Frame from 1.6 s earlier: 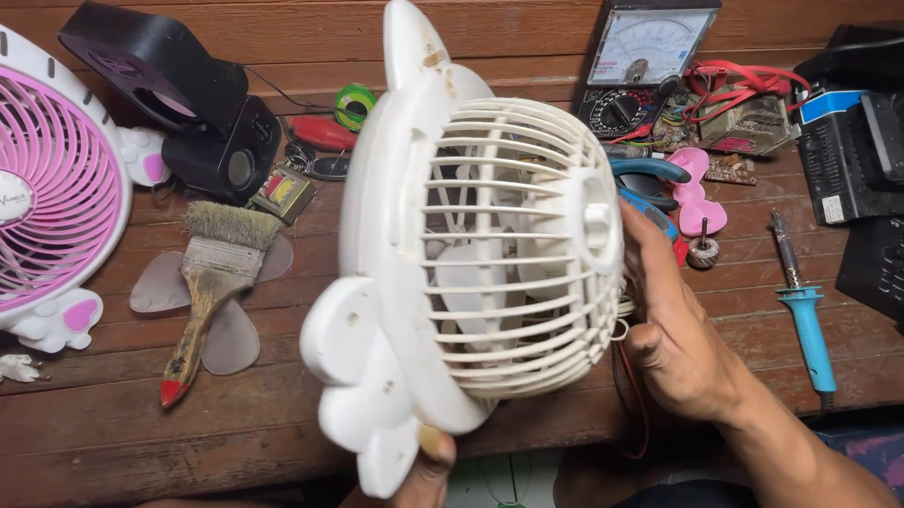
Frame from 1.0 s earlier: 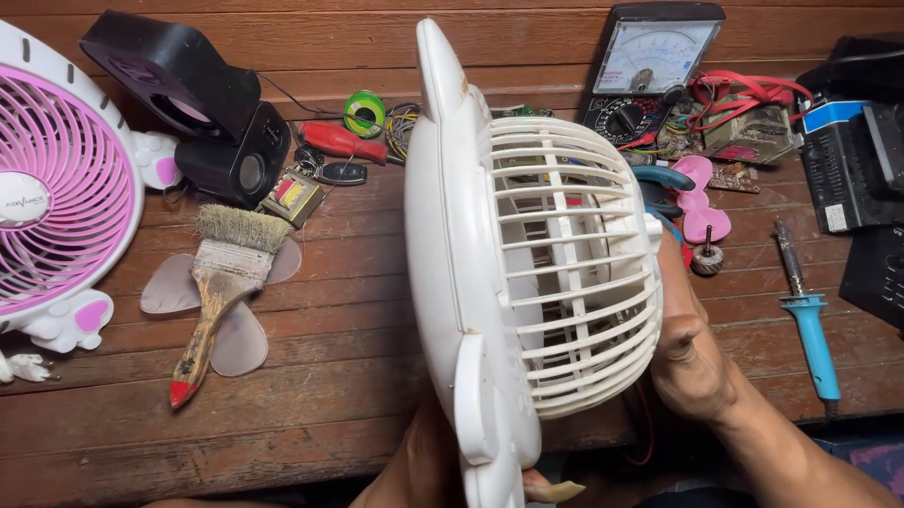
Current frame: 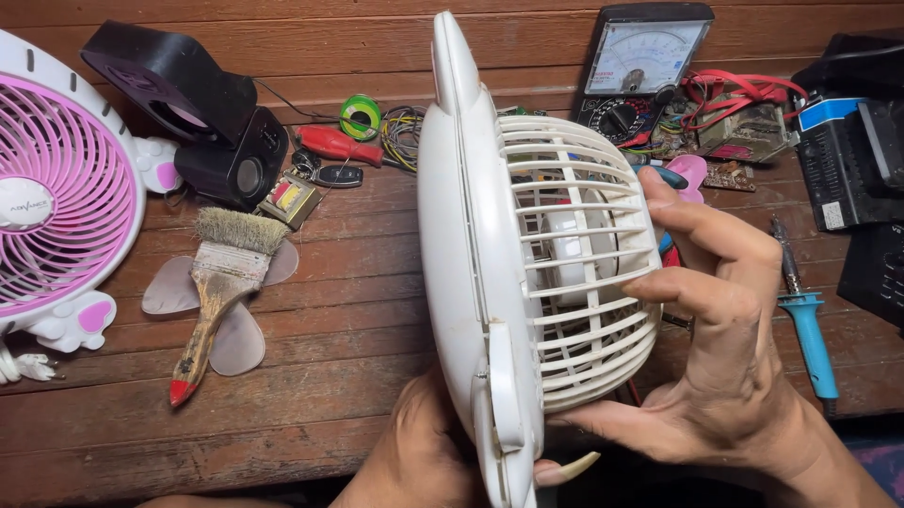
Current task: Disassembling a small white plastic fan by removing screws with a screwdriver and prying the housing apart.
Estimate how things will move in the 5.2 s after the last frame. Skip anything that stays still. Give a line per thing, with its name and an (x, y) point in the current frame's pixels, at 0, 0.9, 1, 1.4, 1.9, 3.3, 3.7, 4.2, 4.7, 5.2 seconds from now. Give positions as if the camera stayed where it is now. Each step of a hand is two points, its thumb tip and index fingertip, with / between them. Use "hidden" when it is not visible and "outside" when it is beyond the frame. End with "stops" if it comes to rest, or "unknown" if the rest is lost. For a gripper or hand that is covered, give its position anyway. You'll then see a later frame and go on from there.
white fan body with rear grille and blades: (548, 265) (523, 258) (506, 255) (378, 245) (367, 242) (363, 251) (403, 251) (418, 252) (422, 255) (427, 255)
white fan front cover with cat ears: (442, 251) (416, 245) (396, 240) hidden hidden hidden hidden hidden hidden hidden
small metal precision screwdriver: hidden hidden hidden (609, 307) (609, 307) (627, 304) (675, 321) (524, 396) (507, 405) (501, 403)
left hand: (551, 477)/(531, 365) (493, 431)/(468, 340) (484, 452)/(440, 341) (314, 382)/(312, 282) (288, 338)/(308, 283) (297, 359)/(300, 290) (373, 385)/(351, 333) (421, 391)/(393, 319) (428, 390)/(414, 325) (440, 392)/(424, 318)
right hand: (546, 411)/(644, 275) (564, 409)/(623, 278) (566, 402)/(634, 284) (545, 381)/(601, 250) (598, 331)/(634, 256) (655, 315)/(662, 310) (710, 329)/(684, 304) (571, 403)/(546, 376) (558, 404)/(534, 380) (533, 403)/(527, 382)

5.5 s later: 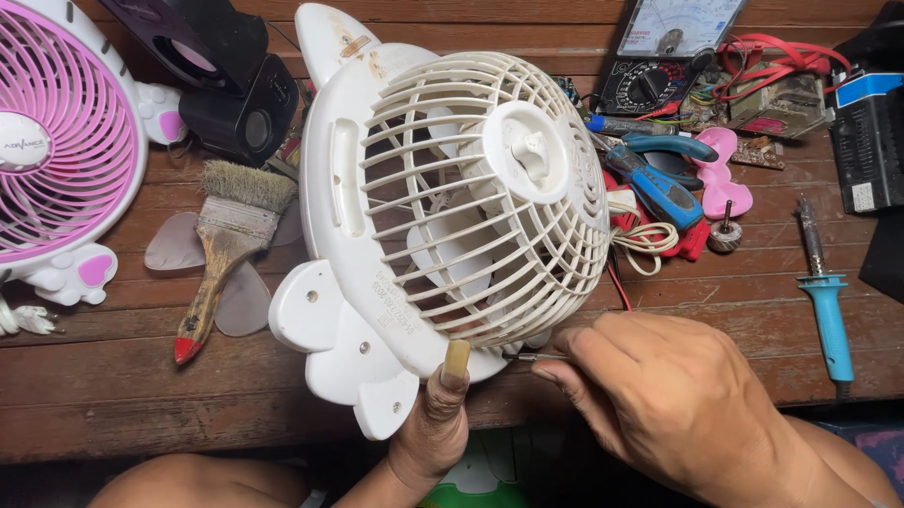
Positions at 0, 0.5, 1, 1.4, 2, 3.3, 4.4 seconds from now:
small metal precision screwdriver: (537, 357) (534, 358) (544, 357) (552, 355) (557, 355) (546, 352) (546, 354)
left hand: (463, 351)/(443, 277) (476, 346)/(445, 275) (459, 354)/(438, 290) (462, 353)/(438, 289) (458, 357)/(422, 293) (454, 363)/(433, 304) (455, 359)/(443, 314)
right hand: (550, 372)/(575, 365) (587, 365)/(554, 359) (565, 365)/(543, 344) (549, 367)/(544, 324) (559, 375)/(567, 332) (574, 361)/(561, 353) (570, 361)/(566, 342)

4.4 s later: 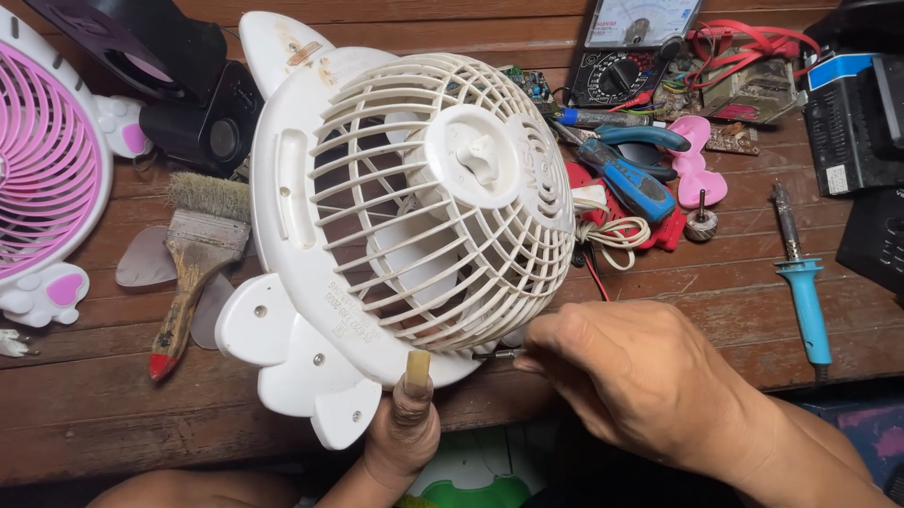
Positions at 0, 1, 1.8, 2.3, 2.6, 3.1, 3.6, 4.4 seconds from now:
white fan body with rear grille and blades: (410, 214) (419, 208) (416, 207) (411, 203) (381, 209) (374, 206) (397, 201) (484, 198)
small metal precision screwdriver: (508, 353) (518, 349) (517, 350) (534, 338) (647, 300) (624, 269) hidden hidden
left hand: (428, 359)/(418, 314) (435, 373)/(429, 350) (440, 370)/(425, 335) (418, 370)/(405, 338) (395, 349)/(378, 310) (377, 337)/(358, 274) (410, 341)/(413, 288) (468, 373)/(449, 364)
right hand: (533, 358)/(528, 340) (533, 368)/(537, 334) (530, 375)/(533, 341) (575, 349)/(559, 347) (669, 302)/(657, 279) (648, 271)/(652, 264) (556, 336)/(604, 238) (541, 330)/(610, 140)

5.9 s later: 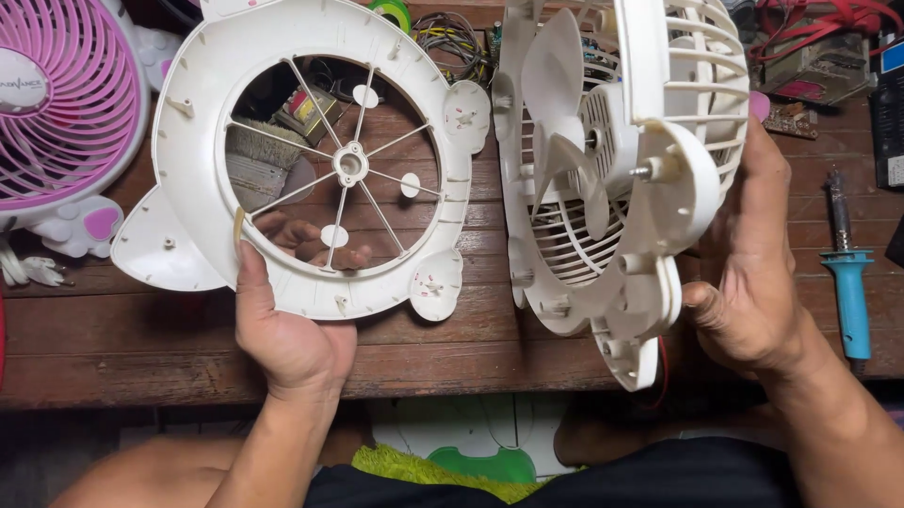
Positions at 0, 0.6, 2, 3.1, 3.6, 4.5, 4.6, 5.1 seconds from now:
white fan body with rear grille and blades: (621, 155) (613, 154) (598, 145) (550, 162) (555, 162) (543, 167) (539, 159) (549, 164)
white fan front cover with cat ears: (339, 164) (348, 176) (276, 161) (300, 169) stops
left hand: (245, 245)/(282, 221) (229, 263)/(277, 250) (116, 222)/(122, 234) (471, 290)/(411, 226) (550, 351)/(511, 302) (496, 294)/(504, 299) (500, 299)/(503, 291) (513, 287)/(526, 299)
right hand: (701, 301)/(743, 107) (515, 369)/(614, 273) (816, 188)/(846, 99) (726, 136)/(739, 87) (718, 152)/(742, 108) (795, 197)/(707, 203) (771, 204)/(683, 214) (717, 245)/(680, 228)

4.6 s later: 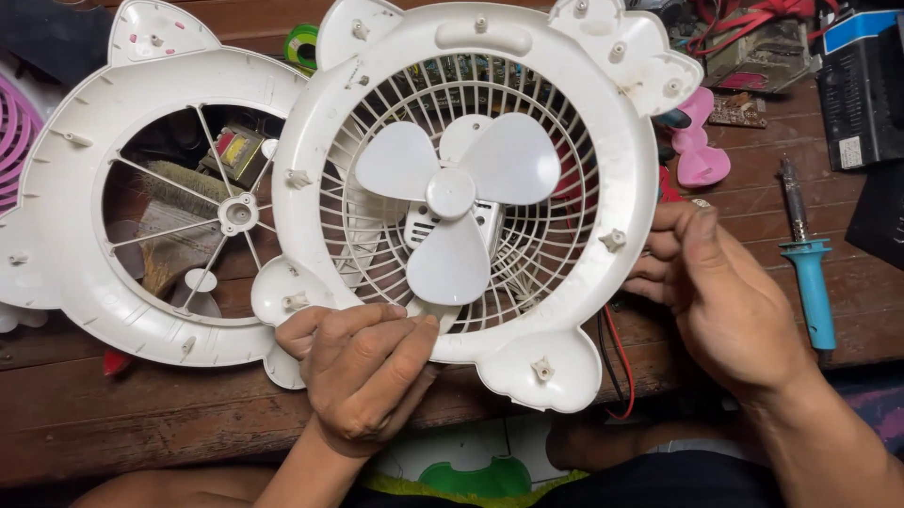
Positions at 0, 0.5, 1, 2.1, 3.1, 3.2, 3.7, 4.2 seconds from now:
white fan body with rear grille and blades: (463, 183) (473, 189) (474, 210) (486, 228) (468, 222) (464, 217) (446, 209) (455, 210)
left hand: (428, 339)/(435, 327) (439, 326)/(458, 335) (548, 423)/(533, 367) (350, 309)/(339, 249) (341, 300)/(339, 243) (342, 298)/(336, 243) (330, 283)/(327, 231) (339, 276)/(331, 221)
right hand: (706, 209)/(627, 221) (654, 258)/(623, 237) (630, 231)/(634, 178) (656, 254)/(701, 185) (687, 229)/(694, 184) (690, 239)/(691, 220) (664, 283)/(676, 252) (652, 270)/(663, 254)

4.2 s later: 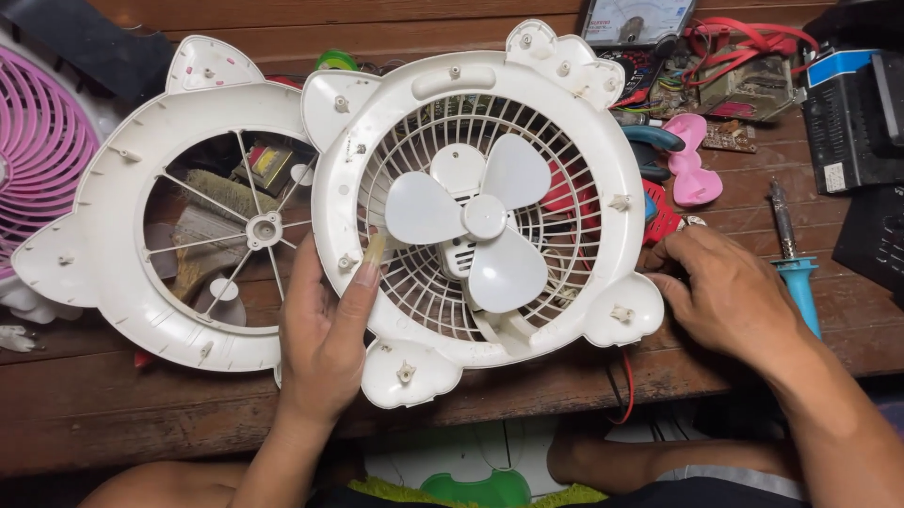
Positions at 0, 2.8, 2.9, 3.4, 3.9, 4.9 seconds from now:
large screwdriver with blue and black handle: (648, 205) (878, 141) (807, 132) (788, 94) (728, 66) (653, 20)
left hand: (372, 268)/(364, 219) (522, 288)/(491, 189) (512, 317)/(497, 210) (528, 335)/(517, 267) (497, 318)/(497, 237) (499, 313)/(492, 244)
right hand: (654, 278)/(665, 263) outside outside/(851, 82) (902, 28)/outside (767, 58)/(697, 20) outside

